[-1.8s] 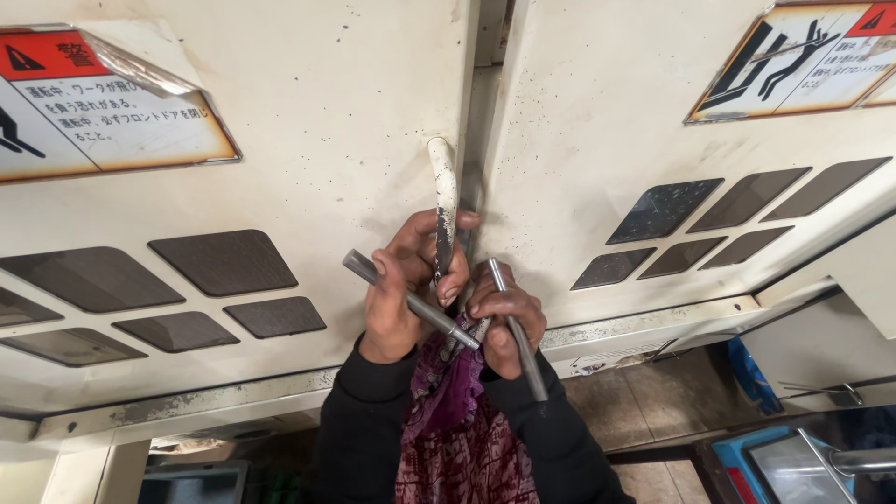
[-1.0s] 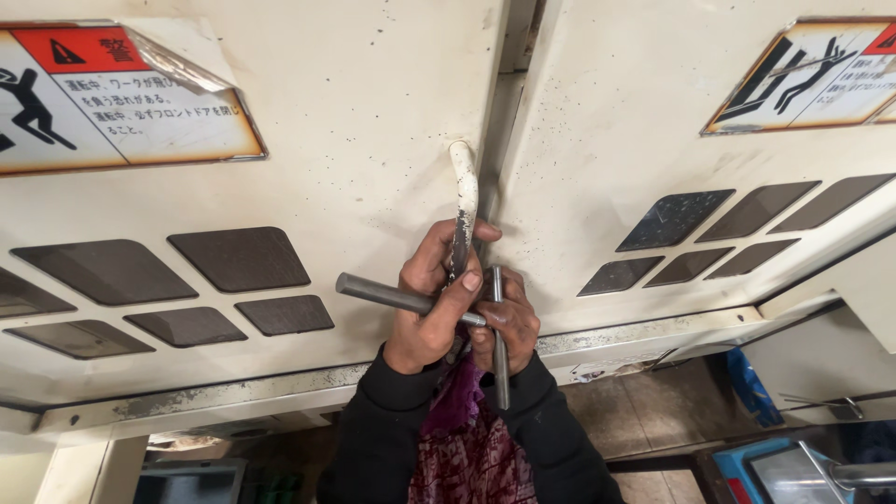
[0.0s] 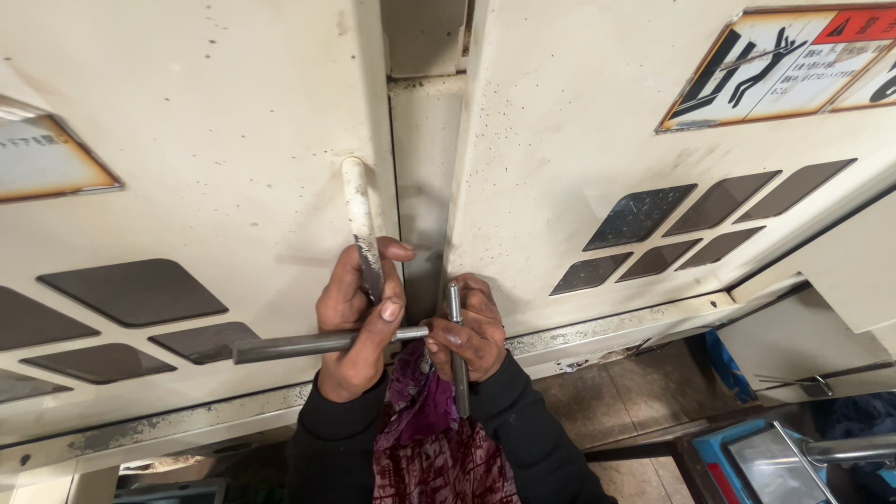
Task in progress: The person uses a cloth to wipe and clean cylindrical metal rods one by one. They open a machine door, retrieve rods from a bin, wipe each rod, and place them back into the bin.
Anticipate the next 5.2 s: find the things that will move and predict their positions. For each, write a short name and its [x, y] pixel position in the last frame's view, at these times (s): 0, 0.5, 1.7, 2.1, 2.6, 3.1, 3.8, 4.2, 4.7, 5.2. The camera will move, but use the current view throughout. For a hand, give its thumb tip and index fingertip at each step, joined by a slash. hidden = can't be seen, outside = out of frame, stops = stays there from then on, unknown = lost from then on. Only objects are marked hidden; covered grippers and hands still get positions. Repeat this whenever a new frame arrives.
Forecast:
cream sliding machine door with handle: [175, 220] [168, 221] [165, 220] [168, 220] [167, 219] [178, 217] [194, 217] [198, 219] [204, 221] [197, 220]
left hand: [395, 297]/[398, 252] [389, 291]/[390, 244] [392, 293]/[388, 244] stops

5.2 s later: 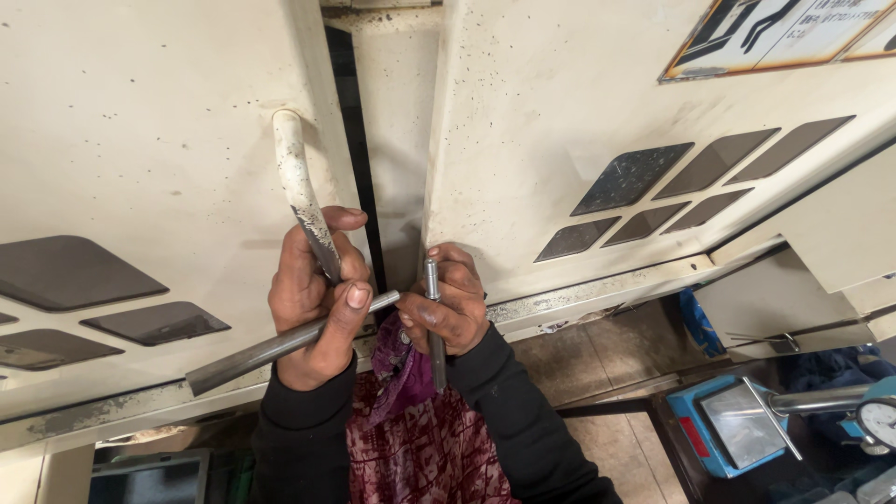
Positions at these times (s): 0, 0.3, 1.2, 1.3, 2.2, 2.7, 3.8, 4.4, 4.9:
steel rod with machined tip: [294, 340] [292, 341] [280, 328] [278, 330] [274, 340] [270, 346] [269, 347] [258, 354] [244, 364]
purple patterned cloth: [402, 367] [402, 366] [411, 349] [410, 349] [407, 355] [404, 359] [402, 359] [397, 364] [391, 370]
cream sliding machine door with handle: [123, 190] [121, 190] [140, 182] [134, 184] [123, 192] [117, 195] [118, 196] [101, 195] [77, 196]
left hand: [363, 278]/[351, 218] [364, 277]/[351, 218] [337, 262]/[314, 217] [334, 262]/[312, 215] [330, 271]/[306, 225] [327, 275]/[304, 230] [328, 271]/[302, 228] [322, 275]/[291, 226] [312, 282]/[279, 228]

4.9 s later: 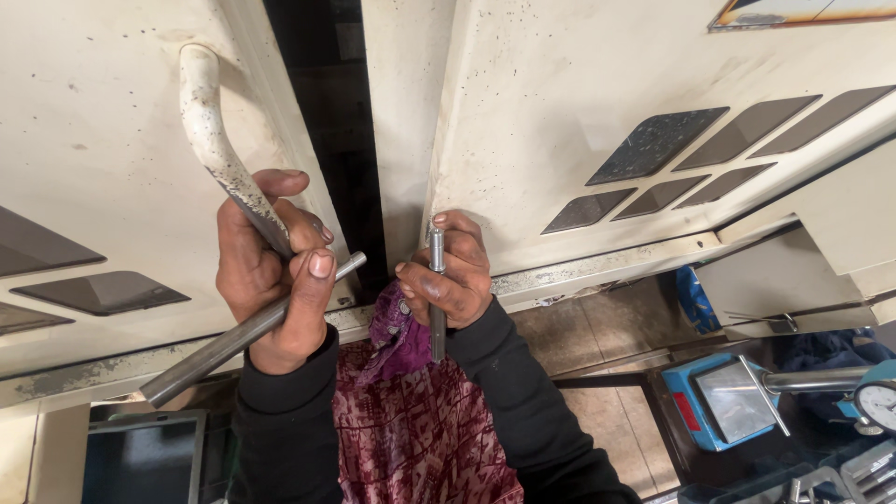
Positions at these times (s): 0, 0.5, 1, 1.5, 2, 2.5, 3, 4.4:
steel rod with machined tip: [258, 326] [239, 339] [254, 326] [261, 316] [243, 323] [246, 320] stops
cream sliding machine door with handle: [90, 153] [74, 153] [103, 151] [102, 149] [94, 153] [100, 153] [104, 154] [114, 150]
left hand: [324, 248]/[291, 193] [316, 254]/[277, 194] [328, 252]/[292, 188] [334, 247]/[304, 181] [314, 246]/[277, 193] [309, 241]/[270, 187] stops

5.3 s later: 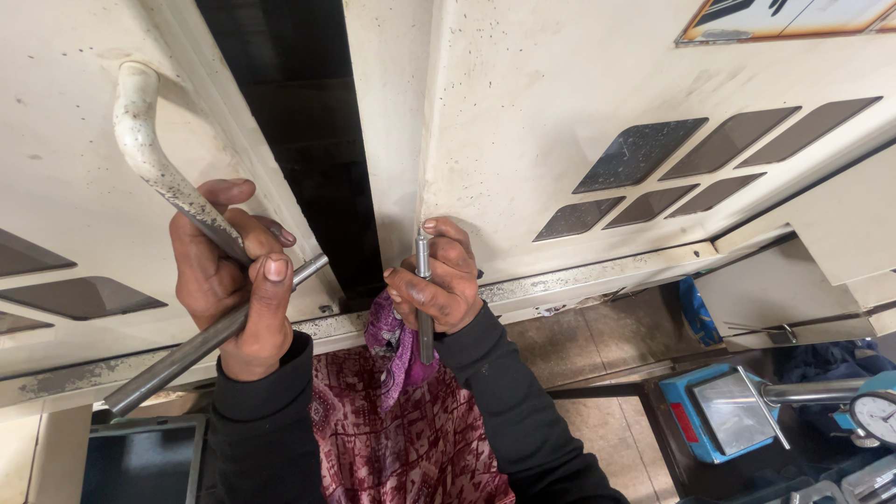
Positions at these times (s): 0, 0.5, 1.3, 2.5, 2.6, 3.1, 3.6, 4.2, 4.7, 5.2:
steel rod with machined tip: [220, 332] [219, 332] [218, 333] [218, 334] [218, 334] [220, 335] [218, 333] [212, 336] [207, 333] [181, 341]
cream sliding machine door with handle: [73, 161] [79, 161] [88, 163] [107, 164] [107, 164] [109, 165] [105, 165] [85, 165] [77, 163] [63, 166]
left hand: [280, 250]/[239, 198] [278, 248]/[238, 196] [280, 249]/[237, 198] [280, 249]/[231, 196] [280, 249]/[231, 196] [284, 251]/[234, 201] [283, 251]/[233, 197] [286, 257]/[243, 198] [281, 257]/[238, 195] [255, 258]/[204, 201]

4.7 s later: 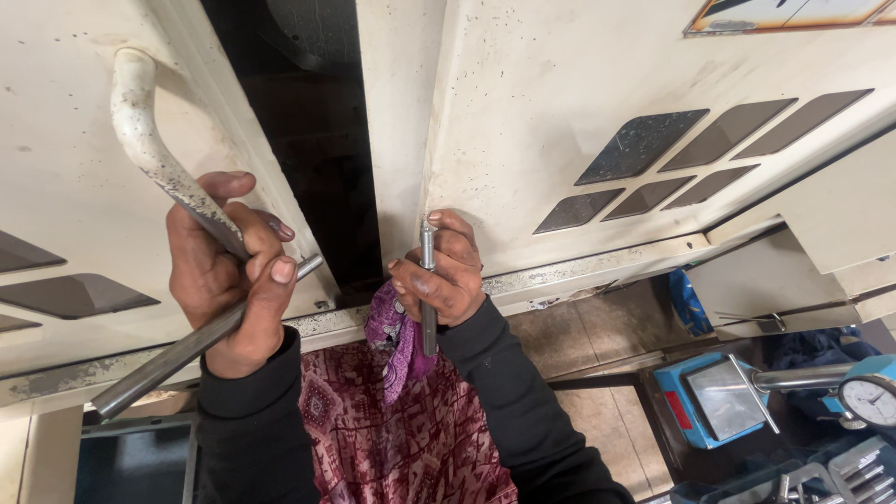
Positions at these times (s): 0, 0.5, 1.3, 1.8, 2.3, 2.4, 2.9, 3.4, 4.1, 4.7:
steel rod with machined tip: [213, 335] [187, 343] [177, 346] [179, 346] stops
cream sliding machine door with handle: [73, 158] [58, 161] [75, 179] [78, 185] [92, 185] [96, 185] [106, 187] [108, 200] [117, 196] [131, 195]
left hand: [287, 255]/[241, 191] [261, 255]/[206, 198] [250, 252]/[191, 199] [254, 249]/[194, 195] [255, 244]/[194, 201] [253, 244]/[194, 202] [264, 241]/[194, 202] [267, 243]/[193, 199] [262, 244]/[185, 197] [257, 242]/[177, 199]

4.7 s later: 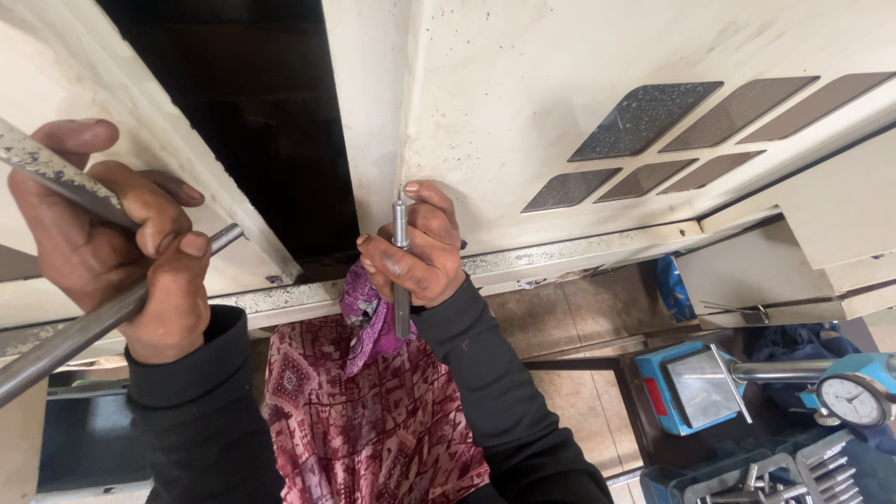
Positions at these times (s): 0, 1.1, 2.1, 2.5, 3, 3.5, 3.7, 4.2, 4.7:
cream sliding machine door with handle: [41, 141] [72, 143] [88, 135] [81, 130] [75, 129] [43, 126] stops
left hand: [201, 206]/[103, 150] [201, 228]/[94, 166] [191, 225]/[87, 162] [191, 226]/[99, 170] [196, 233]/[93, 170] [199, 228]/[107, 165] stops

